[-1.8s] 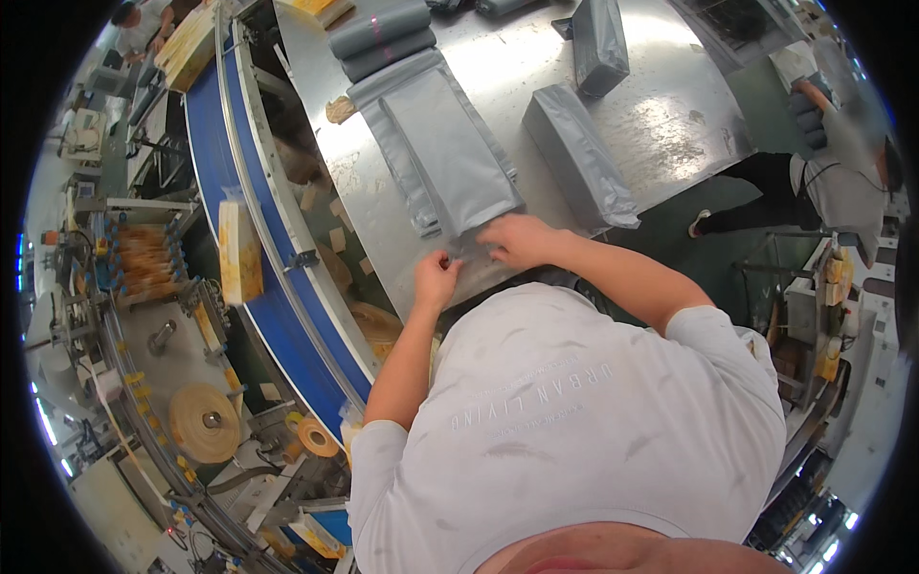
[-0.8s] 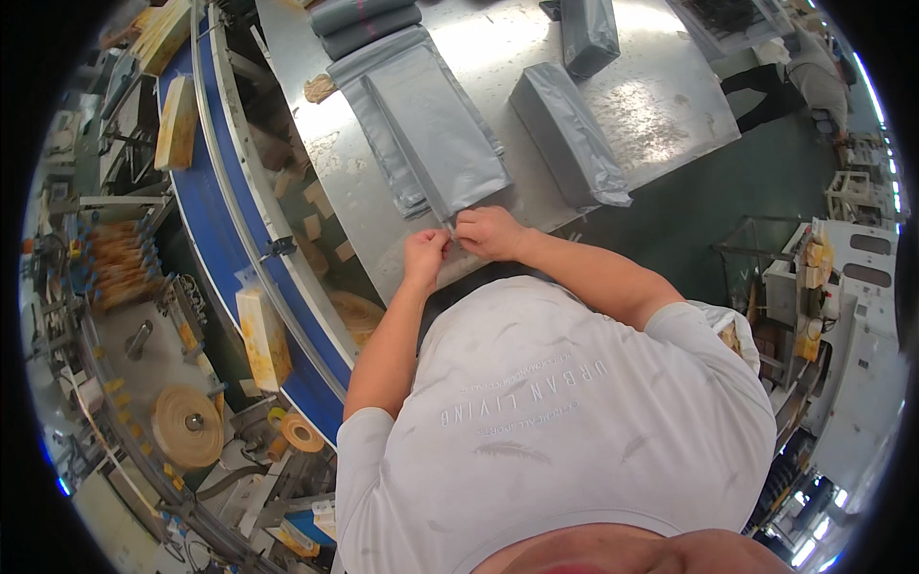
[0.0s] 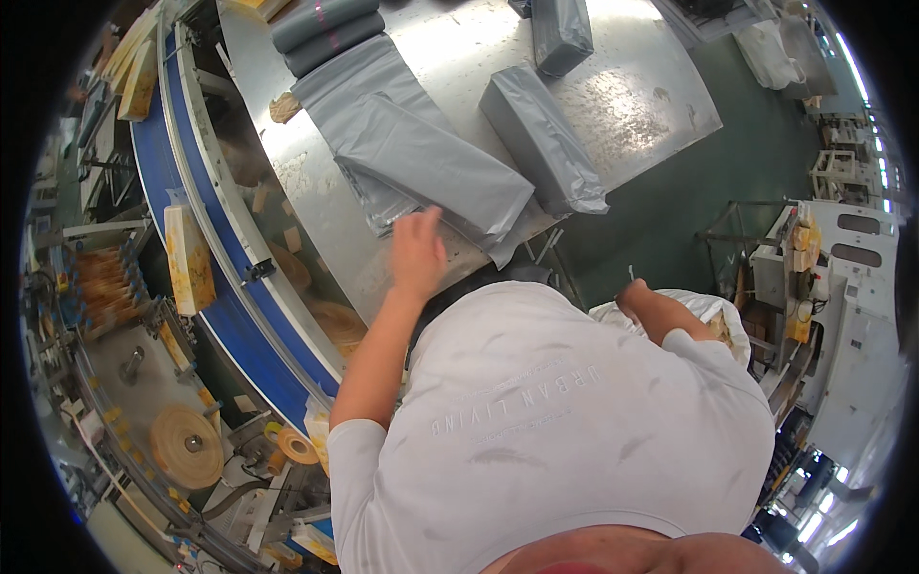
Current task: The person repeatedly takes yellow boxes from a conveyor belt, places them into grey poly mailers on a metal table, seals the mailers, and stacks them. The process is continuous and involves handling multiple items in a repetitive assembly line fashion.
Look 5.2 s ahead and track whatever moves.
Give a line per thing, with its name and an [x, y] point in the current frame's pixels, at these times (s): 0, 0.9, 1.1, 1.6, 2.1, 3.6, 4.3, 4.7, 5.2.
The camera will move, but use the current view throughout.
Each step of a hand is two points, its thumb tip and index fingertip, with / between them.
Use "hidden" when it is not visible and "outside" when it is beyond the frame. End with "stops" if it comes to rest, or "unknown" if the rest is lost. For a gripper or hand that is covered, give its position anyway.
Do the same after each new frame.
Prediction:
grey poly mailer: [435, 172] [405, 157] [414, 139] [395, 140] [500, 157] [612, 120] [603, 129] stops
filled grey poly mailer: [543, 141] [543, 141] [543, 141] [543, 141] [549, 119] [642, 104] [641, 114] stops
yellow floral box: hidden hidden hidden hidden hidden [395, 537] [358, 503] [344, 463] [251, 431]
left hand: [438, 239]/[434, 211] [396, 260]/[395, 255] [382, 207]/[380, 219] [422, 218]/[395, 196] [508, 189]/[478, 156] [389, 280]/[380, 273] [375, 461]/[353, 468] [372, 470]/[346, 466] [294, 422]/[250, 437]
right hand: [607, 296]/[604, 289] [488, 229]/[478, 226] [470, 179]/[471, 182] [438, 187]/[449, 152] [535, 215]/[555, 157] [577, 140]/[569, 100] [508, 225]/[487, 193] [508, 223]/[488, 192] [500, 226]/[483, 198]

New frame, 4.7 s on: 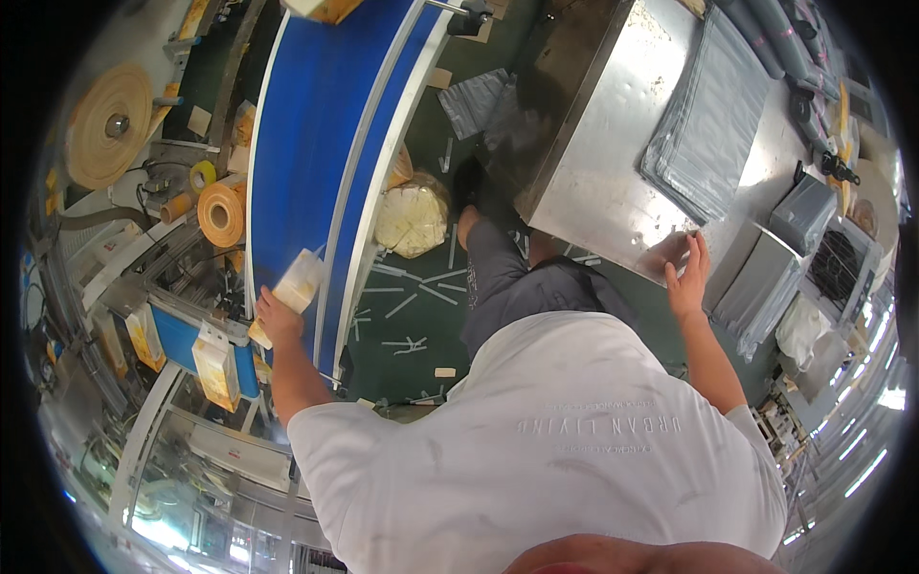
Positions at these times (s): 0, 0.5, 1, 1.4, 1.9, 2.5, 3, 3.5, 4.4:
yellow floral box: [287, 296] [346, 217] [745, 268] [707, 246] [708, 252] [678, 232] [665, 221] [665, 221] hidden
grey poly mailer: [709, 118] [709, 118] [709, 118] [725, 106] [734, 97] [731, 109] [711, 92] [704, 110] [713, 126]
left hand: [289, 311]/[265, 285] [307, 213]/[225, 181] [666, 181]/[665, 139] [685, 128]/[679, 80] [695, 166]/[698, 140] [701, 179]/[689, 133] [663, 125]/[658, 113] [654, 139]/[655, 130] [627, 211]/[625, 205]
right hand: [672, 266]/[691, 236] [666, 261]/[684, 235] [687, 230]/[718, 202] [696, 203]/[709, 178] [717, 206]/[730, 167] [707, 217]/[723, 179] [704, 190]/[701, 178] [679, 204]/[677, 198] [665, 225]/[673, 207]

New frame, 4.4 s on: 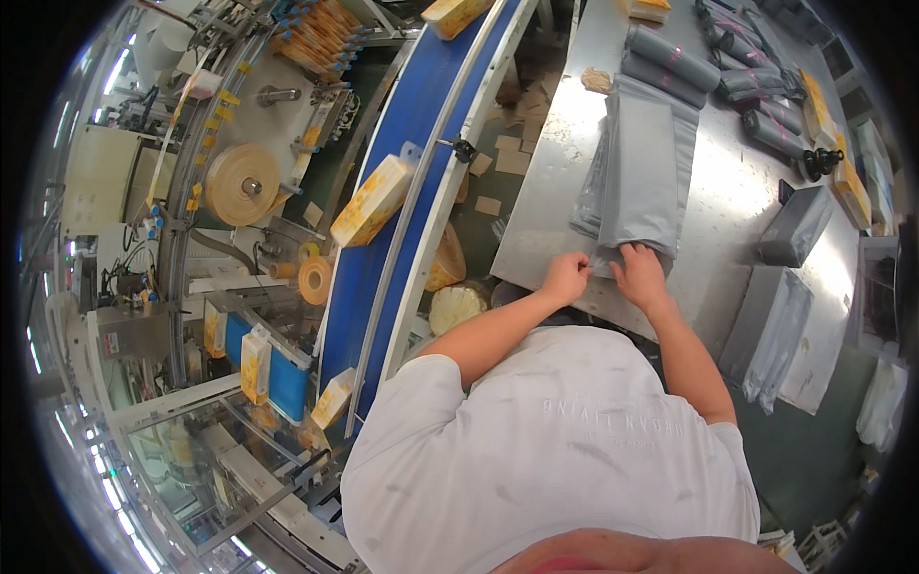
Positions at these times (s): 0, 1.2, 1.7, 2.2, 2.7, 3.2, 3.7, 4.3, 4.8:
grey poly mailer: [640, 175] [638, 183] [634, 189] [636, 196] [635, 194] [646, 195] [644, 177] [640, 162] [686, 197]
left hand: [589, 272]/[587, 267] [591, 265]/[590, 270] [599, 272]/[597, 278] [599, 275]/[596, 282] [596, 279]/[591, 285] [586, 264]/[608, 265] [584, 248]/[593, 248] [580, 189]/[572, 188] [642, 274]/[654, 240]
right hand: [613, 269]/[616, 252] [601, 279]/[606, 274] [628, 324]/[633, 321] [641, 334]/[641, 335] [643, 323]/[640, 326] [687, 310]/[683, 290] [661, 271]/[655, 265] [665, 216]/[673, 216] [700, 251]/[702, 250]

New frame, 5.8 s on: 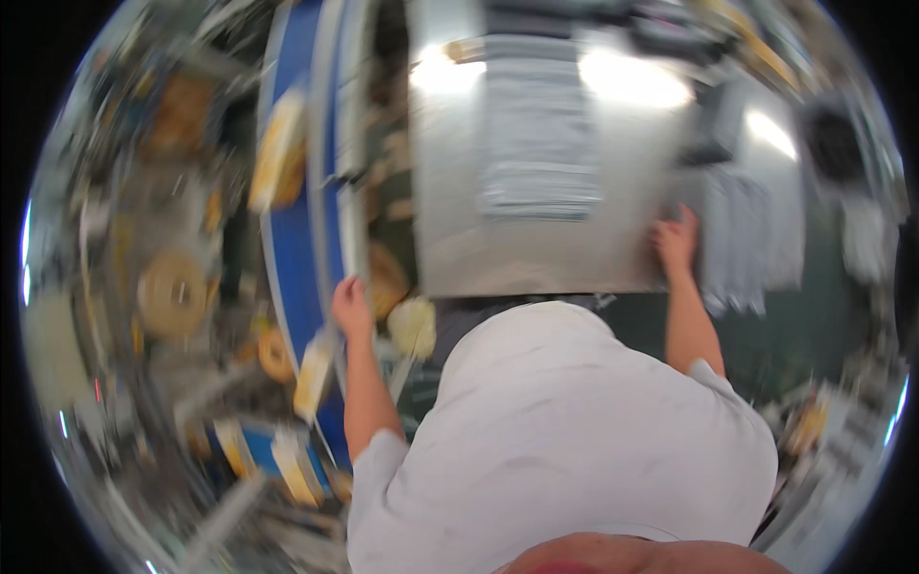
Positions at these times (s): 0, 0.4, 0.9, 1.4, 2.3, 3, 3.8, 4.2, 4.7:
grey poly mailer: [704, 237] [729, 234] stops
yellow floral box: [314, 373] [304, 319] [276, 197] [551, 227] [554, 229] [532, 226] hidden hidden hidden
grey poly mailer: [537, 132] [537, 132] [537, 132] [537, 132] [539, 90] [530, 110] [546, 138] [541, 149] [549, 138]
left hand: [359, 282]/[358, 277] [325, 342]/[296, 324] [286, 212]/[241, 193] [513, 159]/[483, 133] [539, 172]/[518, 140] [501, 184]/[495, 180] [506, 246]/[505, 249] [505, 256]/[507, 254] [509, 231]/[520, 227]
right hand: [659, 224]/[677, 206] [674, 218]/[688, 212] [628, 208]/[636, 197] [567, 230]/[569, 201] [567, 165]/[568, 131] [578, 192]/[580, 192] [525, 244]/[524, 238] [589, 305]/[591, 299] [606, 227]/[593, 220]

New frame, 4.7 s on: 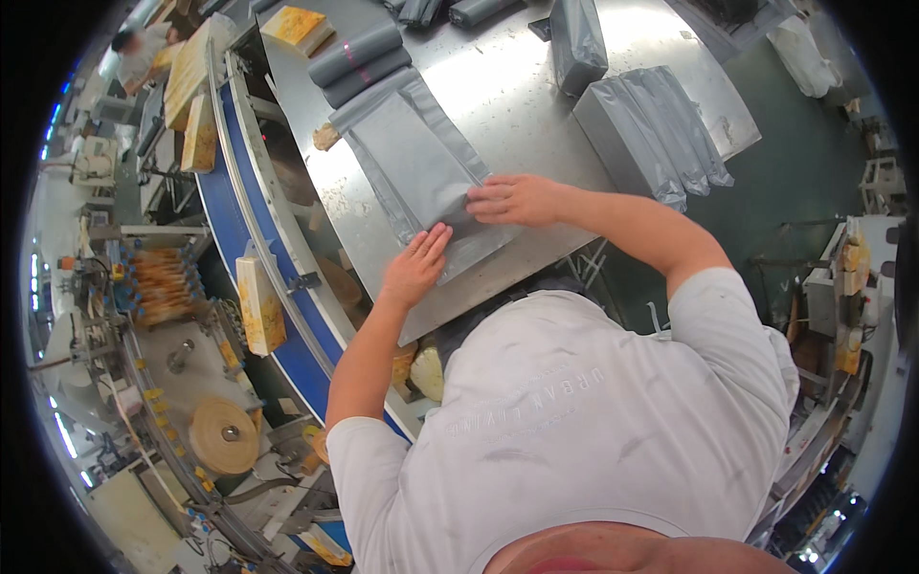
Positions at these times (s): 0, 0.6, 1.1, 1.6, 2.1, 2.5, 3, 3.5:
grey poly mailer: [421, 169] [425, 162] [486, 151] [579, 159] [632, 153] stops
yellow floral box: hidden hidden hidden hidden [341, 444] [319, 407] [245, 325] [463, 237]
left hand: [433, 264]/[440, 256] [408, 224]/[409, 236] [511, 246]/[503, 213] [516, 263]/[517, 253] [358, 357]/[352, 355] [348, 411]/[319, 413] [257, 331]/[226, 332] [431, 213]/[395, 200]
right hand: [510, 213]/[492, 214] [478, 183]/[483, 189] [542, 170]/[549, 160] [514, 217]/[527, 170] [598, 161]/[606, 138] [587, 161]/[597, 144] [554, 175]/[566, 159] [488, 228]/[480, 200]

